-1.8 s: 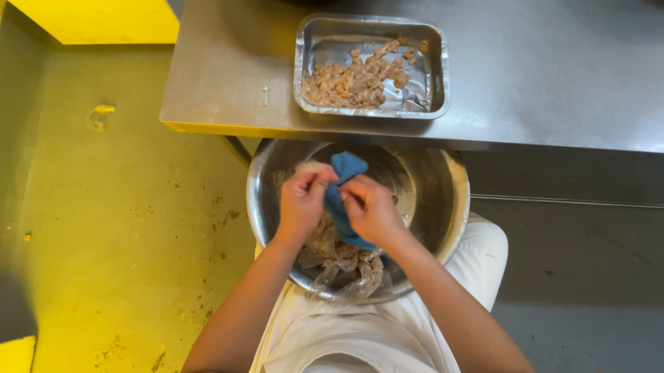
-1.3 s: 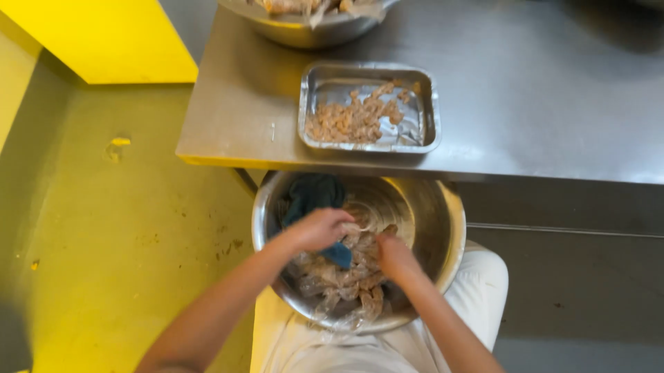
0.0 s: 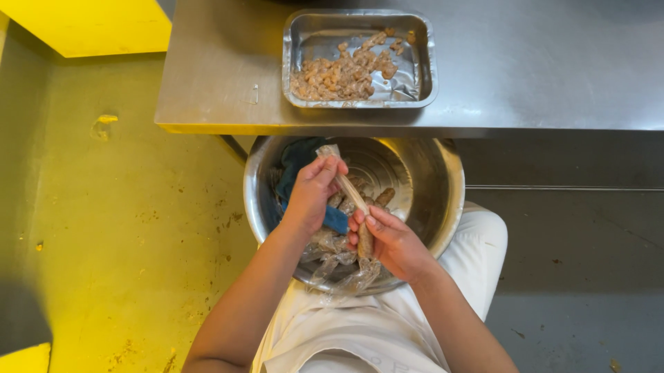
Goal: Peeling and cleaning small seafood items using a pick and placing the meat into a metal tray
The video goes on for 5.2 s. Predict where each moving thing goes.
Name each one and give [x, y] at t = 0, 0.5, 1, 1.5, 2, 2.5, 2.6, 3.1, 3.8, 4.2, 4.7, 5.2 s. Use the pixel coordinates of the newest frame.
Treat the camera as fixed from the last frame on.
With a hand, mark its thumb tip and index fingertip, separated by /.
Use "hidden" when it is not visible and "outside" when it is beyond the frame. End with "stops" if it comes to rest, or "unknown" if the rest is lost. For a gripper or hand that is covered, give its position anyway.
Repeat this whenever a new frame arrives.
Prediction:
blue cloth: [298, 176] [298, 176] [298, 176] [298, 176] [298, 176] [298, 176] [298, 176] [298, 176] [324, 189] [310, 191] stops
plastic-wrapped meat roll: [365, 238] [367, 230] [430, 222] [353, 199] [371, 235] [367, 252] [365, 257] [363, 251] [340, 210] hidden hidden hidden
plastic-wrapped meat roll: hidden hidden hidden hidden hidden hidden hidden hidden hidden hidden [388, 211] [366, 244]
left hand: [335, 157]/[345, 169] [366, 215]/[363, 212] [310, 96]/[328, 82] [369, 208]/[377, 218] [369, 236]/[368, 227] [362, 249]/[363, 244] [363, 253]/[364, 246] [346, 218]/[346, 210] [313, 191]/[307, 183] [333, 119]/[333, 114] [377, 197]/[381, 196] [353, 167]/[360, 177]
right hand: [365, 216]/[356, 219] [368, 220]/[365, 220] [427, 200]/[418, 214] [372, 189]/[368, 189] [373, 235]/[373, 230] [368, 246]/[373, 238] [365, 250]/[368, 244] [363, 231]/[355, 230] [343, 212]/[337, 216] [378, 216]/[375, 199] [387, 219]/[390, 215] [373, 214]/[368, 221]

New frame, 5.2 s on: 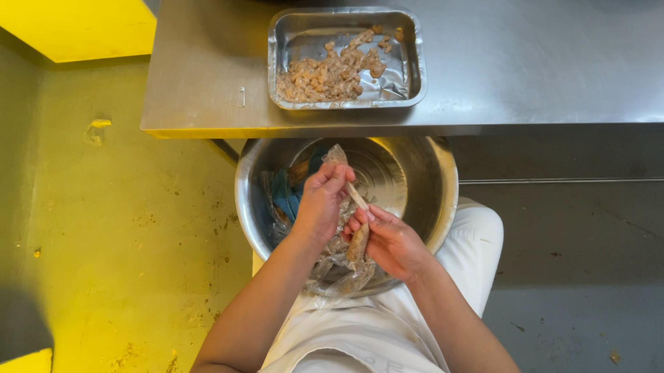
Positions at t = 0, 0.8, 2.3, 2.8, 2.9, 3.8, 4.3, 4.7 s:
plastic-wrapped meat roll: [358, 242] [366, 242] [358, 211] [340, 235] [350, 216] [359, 212] [369, 233] [360, 244]
left hand: [343, 164]/[351, 174] [363, 228]/[377, 217] [355, 208]/[358, 204] [261, 125]/[248, 105] [263, 131]/[251, 109] [239, 102]/[237, 98] [365, 229]/[367, 223] [358, 242]/[355, 238]
right hand: [364, 212]/[359, 219] [365, 227]/[363, 244] [375, 199]/[368, 201] [358, 219]/[355, 217] [370, 208]/[368, 206] [383, 199]/[381, 199] [372, 225]/[371, 223] [363, 238]/[368, 230]

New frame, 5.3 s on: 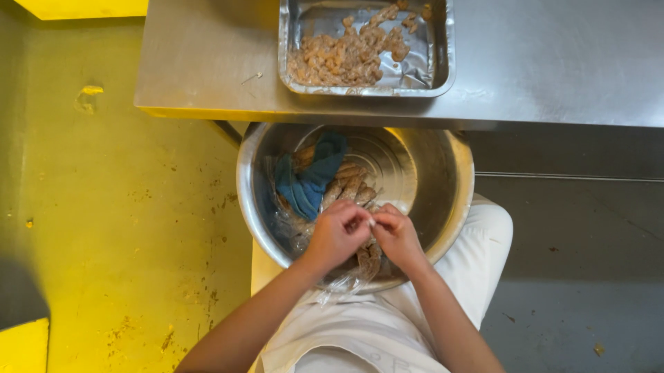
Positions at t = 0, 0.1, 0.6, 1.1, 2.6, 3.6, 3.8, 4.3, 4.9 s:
blue cloth: [309, 179] [309, 179] [351, 212] [324, 182] [316, 198] stops
plastic-wrapped meat roll: [371, 232] [369, 229] [362, 179] [357, 202] hidden hidden hidden hidden hidden
plastic-wrapped meat roll: hidden hidden hidden hidden [368, 241] [500, 228] [453, 207] [378, 228] [367, 236]
left hand: [369, 223]/[369, 219] [364, 207]/[364, 202] [354, 200]/[347, 179] [333, 179]/[316, 149] [350, 151]/[359, 168] [338, 85]/[329, 80] [340, 131]/[337, 86] [370, 198]/[372, 210] [347, 116]/[349, 114]
right hand: [370, 225]/[366, 223] [366, 218]/[361, 213] [358, 193]/[352, 191] [364, 186]/[355, 183] [381, 220]/[369, 222] [506, 215]/[488, 216] [456, 206]/[450, 209] [380, 197]/[377, 198] [377, 229]/[376, 223]

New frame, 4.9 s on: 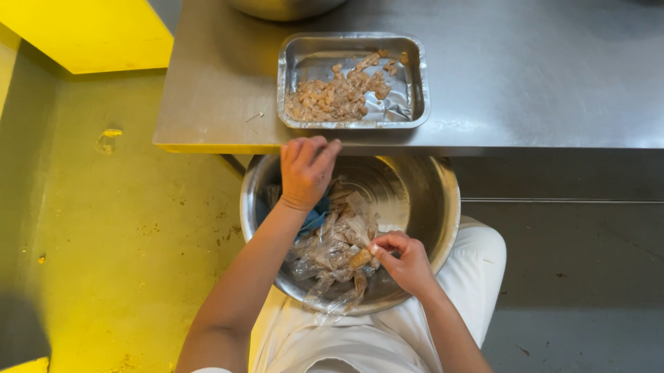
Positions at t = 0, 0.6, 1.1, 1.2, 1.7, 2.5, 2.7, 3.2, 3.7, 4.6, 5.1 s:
blue cloth: [316, 212] [316, 212] [316, 212] [316, 212] [316, 212] [316, 212] [316, 212] [316, 212] [316, 212] [302, 208] [311, 223]
small bent metal pick: [254, 117] [254, 117] [277, 150] [281, 156] [270, 146] [251, 128] stops
plastic-wrapped meat roll: [361, 258] [374, 252] [365, 230] [364, 226] [366, 224] [369, 253] [365, 258] [358, 262] [358, 260] [356, 250] [324, 243]
left hand: [336, 146]/[337, 145] [337, 140]/[350, 119] [255, 149]/[253, 140] [269, 154]/[275, 154] [299, 153]/[309, 155] [366, 255]/[362, 252] [361, 257]/[358, 253] [352, 258]/[355, 255] [351, 254]/[353, 250] [309, 197]/[308, 190] [310, 218]/[310, 216]
right hand: [370, 250]/[369, 245] [384, 247]/[385, 242] [385, 222]/[385, 219] [384, 215]/[382, 211] [383, 219]/[381, 214] [373, 248]/[375, 238] [368, 253]/[374, 246] [362, 259]/[367, 255] [362, 255]/[367, 250] [359, 228]/[349, 234] [324, 243]/[318, 246]

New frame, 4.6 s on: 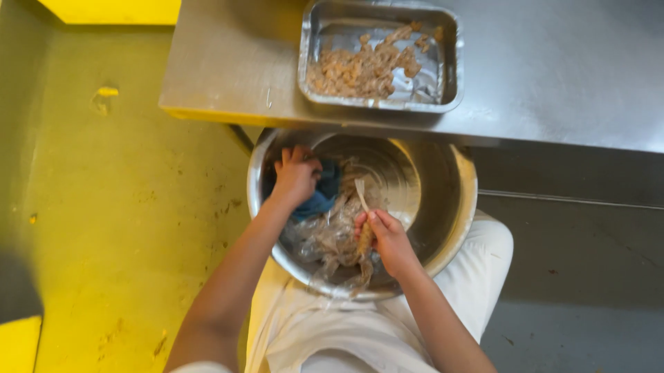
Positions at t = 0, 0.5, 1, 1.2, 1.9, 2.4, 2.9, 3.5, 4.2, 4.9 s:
blue cloth: [317, 192] [335, 211] [315, 198] stops
plastic-wrapped meat roll: [365, 237] [334, 229] hidden hidden hidden hidden hidden hidden hidden hidden
plastic-wrapped meat roll: hidden hidden hidden [379, 210] [366, 250] [369, 247] [464, 254] [374, 202] [360, 226] [374, 227]
left hand: [318, 179]/[317, 172] [322, 201]/[322, 199] [334, 198]/[341, 206] [328, 18]/outside [344, 161]/[351, 174] [363, 232]/[373, 211] [375, 123]/[377, 106] [386, 220]/[392, 229] [271, 127]/[274, 109] [261, 85]/[261, 81]
right hand: [369, 214]/[358, 221] [333, 227]/[327, 231] [377, 207]/[387, 194] [384, 199]/[381, 208] [374, 229]/[362, 230] [361, 222]/[362, 234] [471, 228]/[461, 240] [399, 196]/[392, 195] [379, 215]/[377, 212] [387, 218]/[387, 214]

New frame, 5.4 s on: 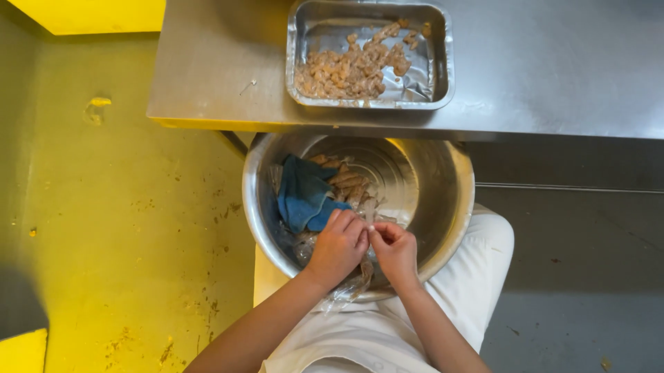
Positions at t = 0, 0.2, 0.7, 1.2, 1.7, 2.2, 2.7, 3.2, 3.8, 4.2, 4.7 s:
blue cloth: [306, 194] [306, 194] [306, 194] [306, 194] [306, 194] [306, 194] [304, 190] [326, 208] [311, 198] stops
plastic-wrapped meat roll: [369, 234] [367, 235] [364, 235] [371, 238] [372, 241] [375, 243] [369, 242] [333, 221] outside hidden hidden
plastic-wrapped meat roll: hidden hidden hidden hidden hidden hidden hidden hidden [369, 227] [401, 212] [382, 237]
left hand: [365, 231]/[364, 231] [362, 235]/[360, 232] [360, 230]/[363, 228] [369, 228]/[369, 224] [367, 234]/[367, 231] [372, 222]/[373, 216] [337, 225]/[337, 217] [319, 199]/[317, 200] [323, 53]/outside [388, 230]/[390, 224] [394, 208]/[397, 196]
right hand: [371, 230]/[370, 226] [371, 231]/[377, 221] [364, 234]/[367, 228] [371, 226]/[376, 216] [375, 227]/[382, 219] [372, 226]/[366, 224] [370, 222]/[361, 224] [334, 226]/[328, 230] [370, 237]/[380, 228] [397, 213]/[400, 204] [386, 217]/[381, 227]

